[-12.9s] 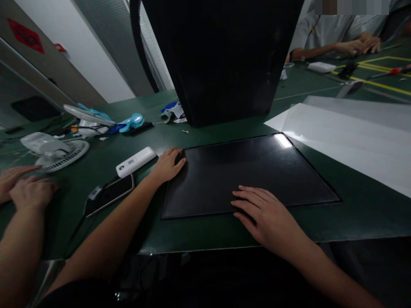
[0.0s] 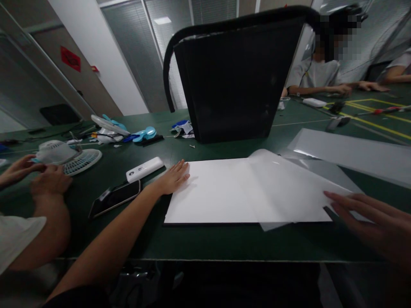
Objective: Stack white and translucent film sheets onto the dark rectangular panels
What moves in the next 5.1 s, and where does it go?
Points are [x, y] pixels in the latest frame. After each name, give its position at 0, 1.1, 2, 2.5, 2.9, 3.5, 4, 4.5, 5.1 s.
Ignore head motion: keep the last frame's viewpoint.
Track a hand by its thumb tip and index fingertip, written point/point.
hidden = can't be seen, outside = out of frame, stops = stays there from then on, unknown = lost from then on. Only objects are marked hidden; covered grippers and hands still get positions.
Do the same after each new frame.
translucent film sheet: hidden [264, 190] [242, 190] stops

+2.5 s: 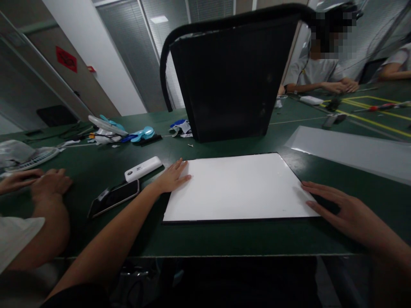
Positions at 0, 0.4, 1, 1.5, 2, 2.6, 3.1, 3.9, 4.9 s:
right hand: [310, 204]/[302, 188] [310, 204]/[301, 190] [309, 205]/[300, 190] [308, 204]/[300, 189] [309, 203]/[301, 189] [308, 202]/[300, 189] [309, 202]/[300, 189] [309, 202]/[301, 190] [323, 166]/[327, 142]

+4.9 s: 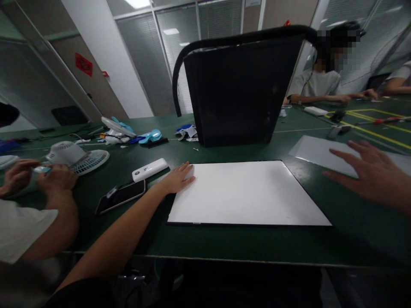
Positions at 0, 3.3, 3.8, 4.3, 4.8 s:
translucent film sheet: [353, 158] hidden [244, 201] [243, 197] [242, 195]
left hand: [195, 178]/[192, 166] [193, 179]/[192, 166] [195, 184]/[192, 166] [193, 177]/[190, 165] [187, 172]/[187, 164]

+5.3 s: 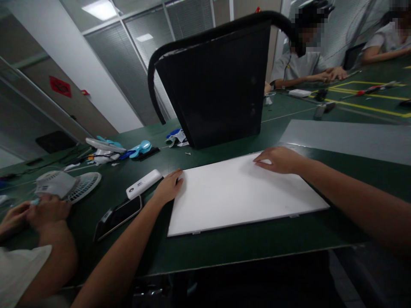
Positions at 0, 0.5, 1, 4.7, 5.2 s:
translucent film sheet: [352, 139] [352, 139] [363, 142] hidden [240, 192]
right hand: [257, 163]/[255, 163] [309, 133]/[317, 129] [304, 138]/[321, 138] unknown

